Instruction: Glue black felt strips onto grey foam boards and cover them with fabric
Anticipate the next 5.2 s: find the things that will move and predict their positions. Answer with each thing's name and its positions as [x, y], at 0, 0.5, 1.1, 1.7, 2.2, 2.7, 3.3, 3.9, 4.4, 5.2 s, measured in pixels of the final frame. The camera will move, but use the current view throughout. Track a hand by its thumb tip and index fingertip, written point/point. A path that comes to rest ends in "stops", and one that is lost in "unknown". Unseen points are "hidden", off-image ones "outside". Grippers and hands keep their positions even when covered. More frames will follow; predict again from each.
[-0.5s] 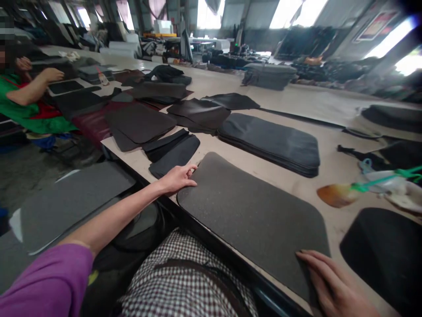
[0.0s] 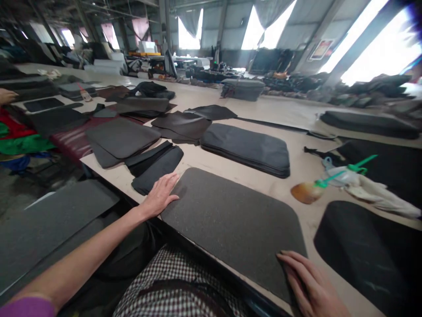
amber glue bottle with green nozzle: [306, 192] [306, 192] [306, 192] [306, 192] [306, 192] [306, 192] [312, 191] [248, 181] [200, 195] [202, 183]
left hand: [178, 196]/[182, 177] [209, 194]/[210, 179] [204, 194]/[200, 175] [212, 213]/[215, 192] [211, 215]/[215, 192] [213, 216]/[215, 192] [212, 214]/[216, 193] [215, 212]/[215, 192] [221, 233]/[217, 208] [219, 231]/[218, 203]
right hand: [288, 273]/[280, 259] [291, 246]/[293, 228] [267, 230]/[272, 212] [315, 203]/[332, 201] [270, 260]/[255, 228] [275, 218]/[267, 201] [303, 187]/[320, 184] [251, 187]/[257, 173] [196, 201]/[203, 184] [198, 187]/[201, 171]

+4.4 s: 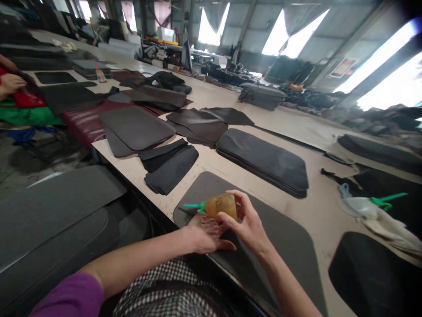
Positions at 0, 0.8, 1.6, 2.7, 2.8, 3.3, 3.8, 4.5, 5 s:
amber glue bottle with green nozzle: [220, 206] [220, 191] [241, 183] outside [418, 296] [216, 237] [254, 262] outside outside
left hand: [238, 250]/[231, 220] [238, 248]/[236, 217] [234, 232]/[231, 202] [224, 223]/[228, 206] [220, 214]/[223, 206] [187, 211]/[187, 209] [186, 212]/[185, 208] [187, 207]/[179, 201] [251, 245]/[254, 231]
right hand: [220, 214]/[227, 195] [219, 197]/[224, 181] [236, 185]/[246, 174] [412, 294]/outside [418, 296]/outside [210, 243]/[220, 223] [247, 269]/[253, 245] outside outside

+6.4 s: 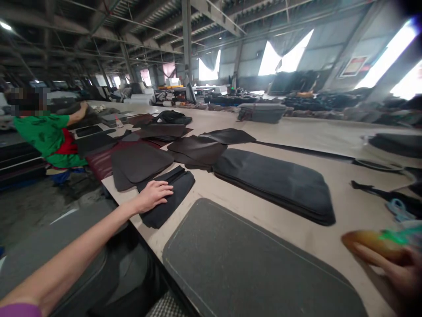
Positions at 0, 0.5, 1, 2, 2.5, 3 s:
black felt strip: hidden [163, 175] [178, 208] outside outside outside
left hand: [166, 197]/[172, 191] [160, 182]/[159, 183] [190, 195]/[191, 192] outside [302, 269]/[286, 271] [293, 248]/[282, 246]

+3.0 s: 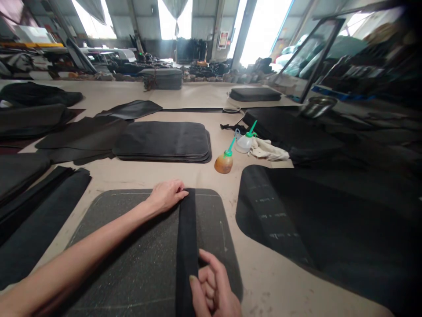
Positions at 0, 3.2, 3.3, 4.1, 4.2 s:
black felt strip: [187, 251] [117, 276] stops
left hand: [186, 191]/[180, 195] outside outside [70, 267]/[94, 257] [83, 257]/[97, 251]

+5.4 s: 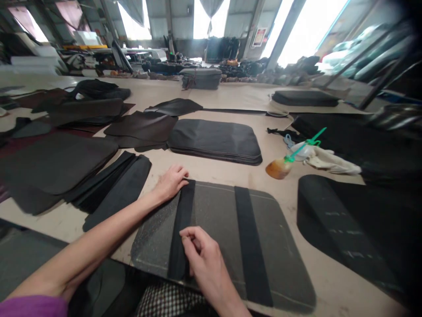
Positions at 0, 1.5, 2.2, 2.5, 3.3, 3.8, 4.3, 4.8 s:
black felt strip: [182, 225] [172, 250] [285, 267] stops
left hand: [188, 180]/[187, 179] [191, 196]/[190, 188] [187, 193]/[188, 188] [214, 192]/[212, 182] [371, 232]/[339, 225] [378, 218]/[383, 202] [376, 247]/[381, 225] [394, 237]/[382, 227]
right hand: [187, 235]/[181, 237] [172, 262]/[174, 265] outside/[316, 287] [385, 281]/[356, 251] [411, 255]/[406, 255] outside outside unknown

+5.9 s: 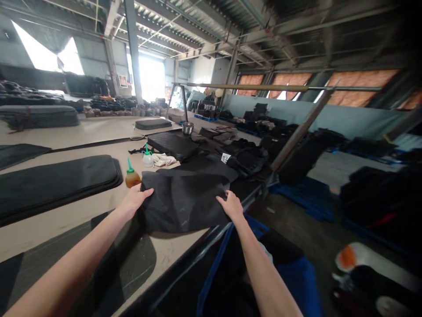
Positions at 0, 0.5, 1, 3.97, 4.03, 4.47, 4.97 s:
black fabric sheet with printed lettering: [185, 201] [185, 200] [187, 195] [20, 314] [24, 313] [45, 306] [47, 307]
left hand: [158, 190]/[156, 188] [156, 189]/[155, 188] [156, 181]/[156, 180] outside outside outside outside
right hand: [220, 195]/[225, 192] [219, 193]/[223, 191] [218, 191]/[221, 190] [135, 235]/[136, 218] [133, 236]/[136, 218] [131, 246]/[127, 241] [132, 246]/[130, 241]

